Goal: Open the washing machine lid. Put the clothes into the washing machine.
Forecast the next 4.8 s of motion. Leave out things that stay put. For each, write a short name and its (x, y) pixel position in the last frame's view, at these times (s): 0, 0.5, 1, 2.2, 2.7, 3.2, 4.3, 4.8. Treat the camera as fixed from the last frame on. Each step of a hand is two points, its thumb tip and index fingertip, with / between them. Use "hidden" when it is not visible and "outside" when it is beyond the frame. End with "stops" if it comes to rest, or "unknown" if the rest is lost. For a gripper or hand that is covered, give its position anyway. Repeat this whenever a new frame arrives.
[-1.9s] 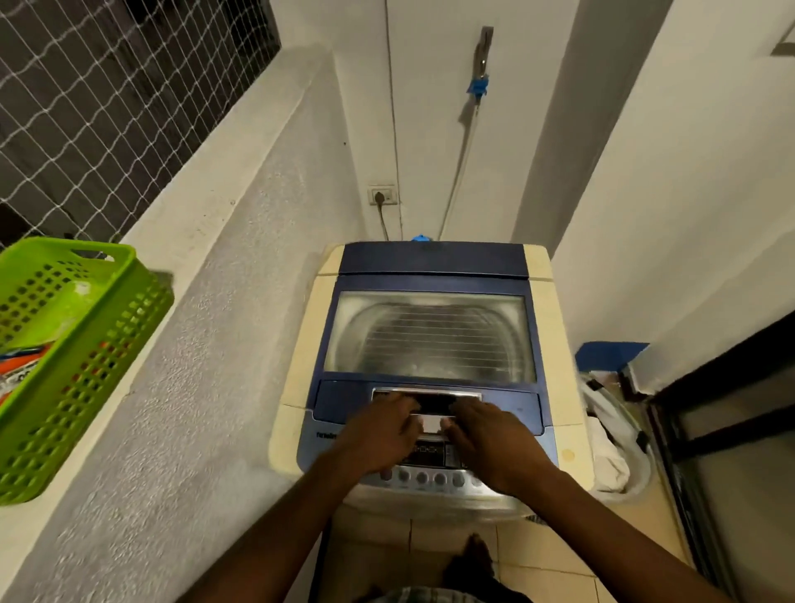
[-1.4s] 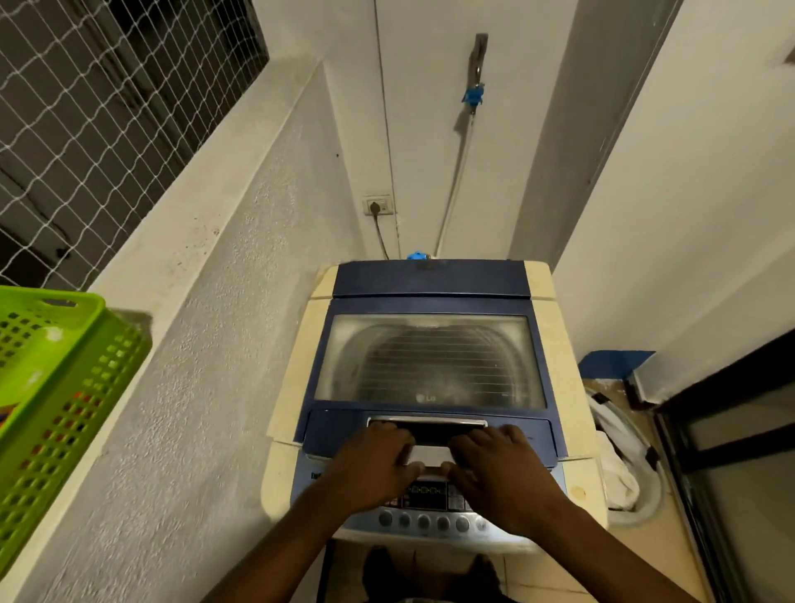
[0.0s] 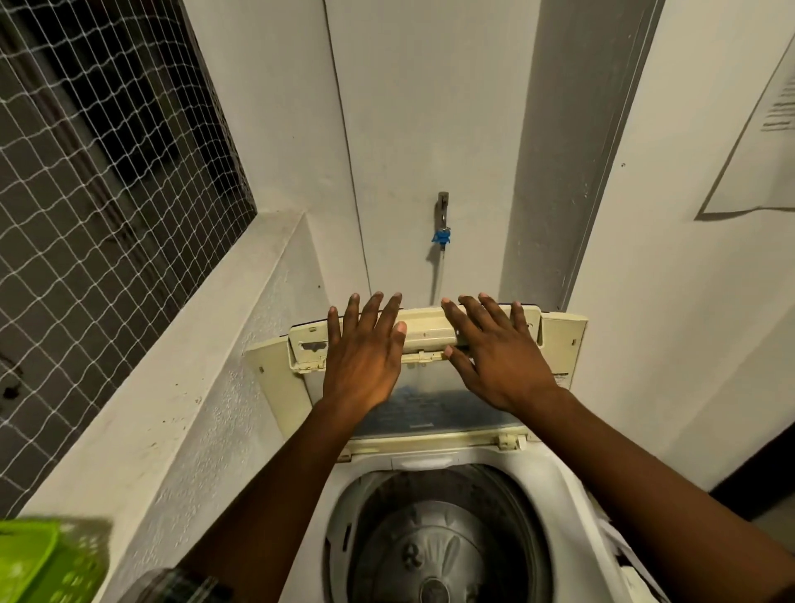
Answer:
bundle of white, blue plaid and black clothes: outside outside outside outside outside (611, 599) (712, 595) outside
left hand: (398, 326)/(392, 294) (393, 349)/(388, 308) (461, 528)/(451, 476) outside outside outside/(563, 561) outside/(709, 594) outside
right hand: (448, 345)/(450, 300) (455, 379)/(462, 324) (525, 562)/(539, 490) outside outside/(676, 578) outside/(606, 554) outside outside

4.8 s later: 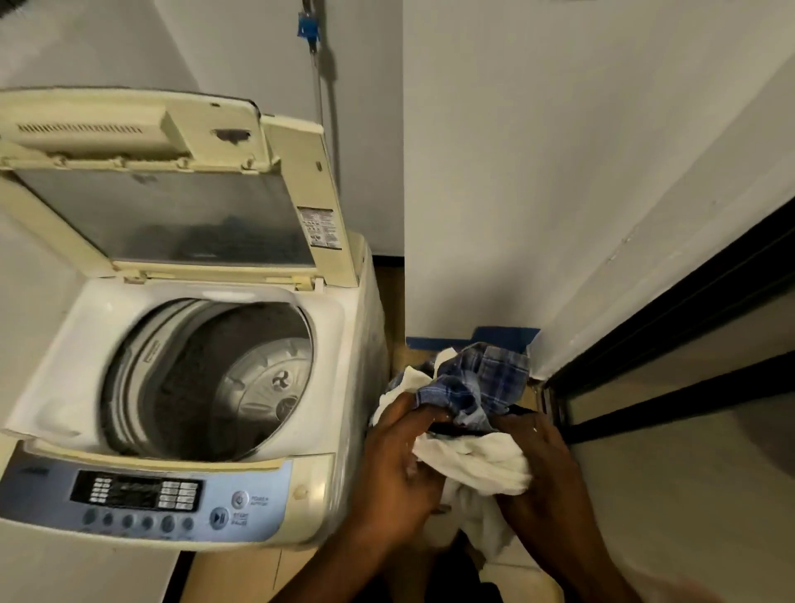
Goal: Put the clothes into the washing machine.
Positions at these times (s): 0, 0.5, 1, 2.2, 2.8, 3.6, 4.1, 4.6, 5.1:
bundle of white, blue plaid and black clothes: (466, 429) (411, 363) outside (261, 371) (293, 363) (294, 343) (276, 322) (261, 304) (179, 229)
left hand: (448, 436)/(460, 399) (365, 372)/(370, 305) unknown
right hand: (485, 473)/(481, 427) (412, 403)/(424, 354) unknown

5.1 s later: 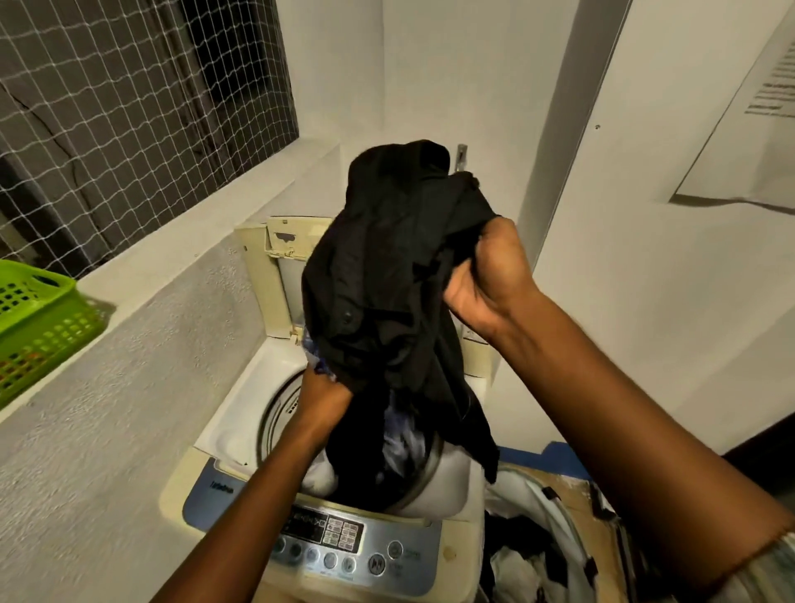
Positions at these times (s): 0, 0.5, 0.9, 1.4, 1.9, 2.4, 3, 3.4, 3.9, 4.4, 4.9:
bundle of white, blue plaid and black clothes: (388, 311) (336, 265) (346, 322) (368, 415) (371, 465) stops
bundle of black, green, cream and light blue clothes: (519, 566) (519, 566) (519, 566) (519, 566) (519, 566) (519, 566) (519, 566) (519, 548) (512, 564) (525, 556) (569, 536)
left hand: (357, 364)/(337, 349) (322, 325)/(329, 311) (348, 380)/(335, 395) (344, 434)/(332, 420) (369, 421)/(354, 399) (528, 475)/(523, 453) (544, 553)/(523, 529) (510, 553)/(491, 524) (495, 546)/(486, 539) (520, 564)/(508, 554) (565, 553)/(545, 515)
right hand: (454, 215)/(416, 204) (402, 147)/(372, 121) (388, 238)/(362, 226) (379, 371)/(371, 359) (427, 398)/(418, 393) (583, 493)/(575, 482) (572, 567)/(576, 539) (532, 574)/(541, 533) (533, 564)/(527, 546) (555, 578)/(545, 560) (601, 548)/(595, 521)

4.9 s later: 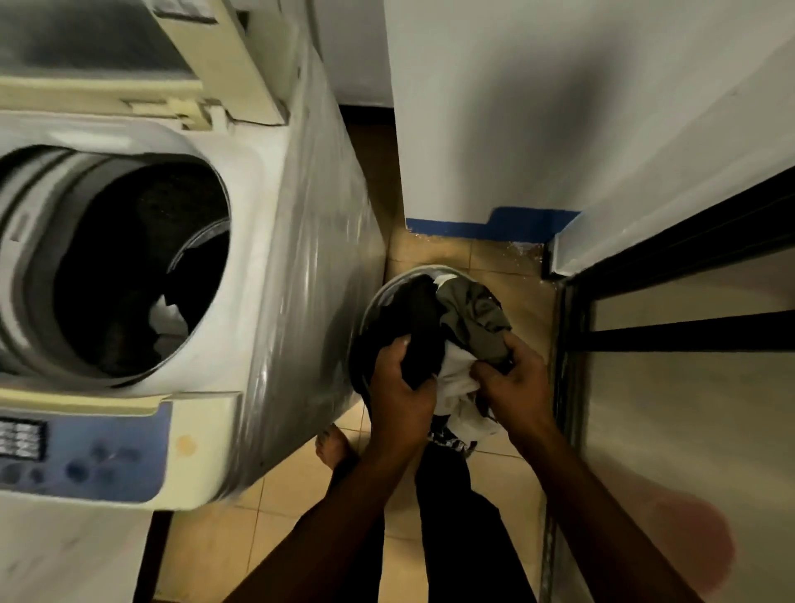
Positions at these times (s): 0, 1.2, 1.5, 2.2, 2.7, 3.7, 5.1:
bundle of black, green, cream and light blue clothes: (441, 354) hidden hidden outside (122, 253) (184, 271) (184, 271)
olive-brown garment: hidden (412, 394) (412, 394) (412, 394) (412, 394) (412, 394) (450, 350)

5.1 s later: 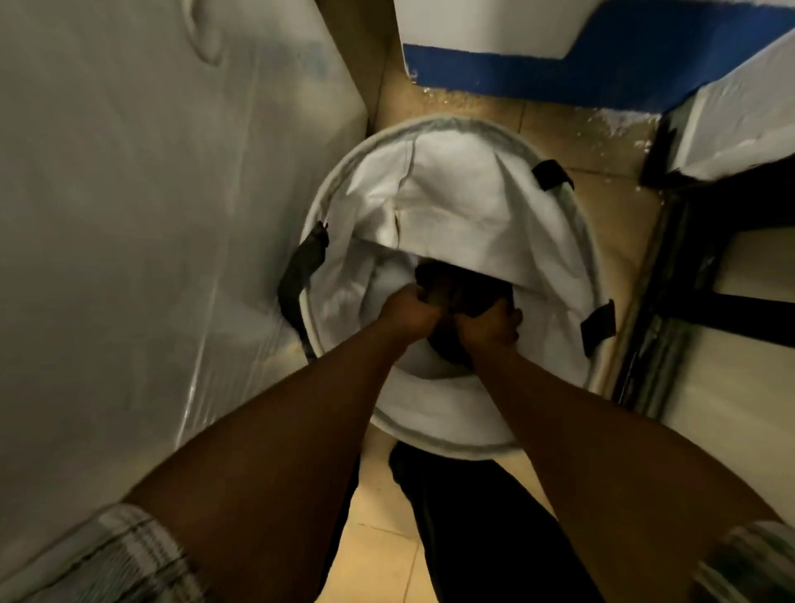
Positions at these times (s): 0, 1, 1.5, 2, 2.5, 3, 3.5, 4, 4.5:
olive-brown garment: (460, 305) (412, 326) (423, 434) hidden hidden outside outside stops
left hand: (440, 303)/(426, 294) (397, 337)/(409, 334) unknown
right hand: (453, 308)/(502, 296) (408, 398)/(408, 384) outside unknown

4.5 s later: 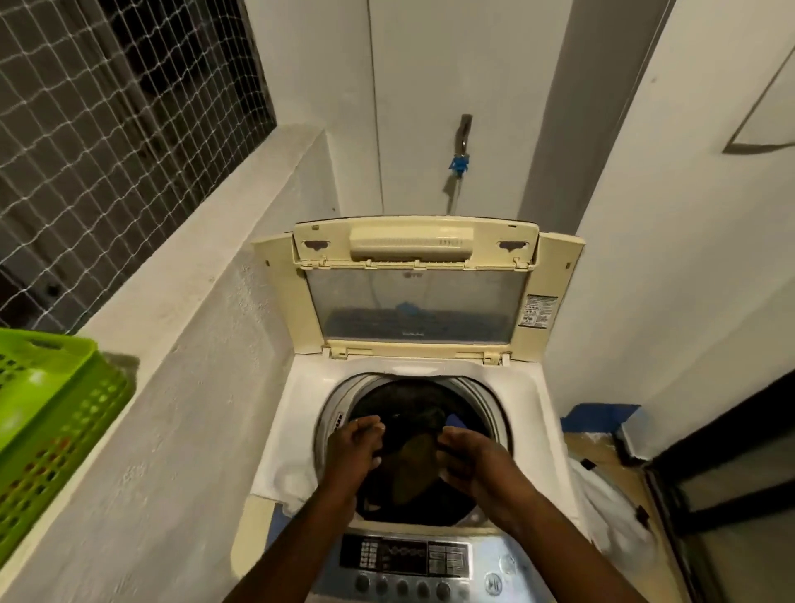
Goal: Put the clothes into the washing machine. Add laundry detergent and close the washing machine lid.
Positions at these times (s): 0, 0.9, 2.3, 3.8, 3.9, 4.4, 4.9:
left hand: (381, 427)/(382, 421) (395, 363)/(400, 373) (398, 371)/(403, 385) (323, 436)/(334, 428) (303, 445)/(315, 436) outside outside
right hand: (450, 439)/(441, 435) (428, 362)/(425, 368) (432, 368)/(424, 379) (392, 408)/(382, 408) (375, 409)/(364, 410) (159, 436)/(138, 447) outside

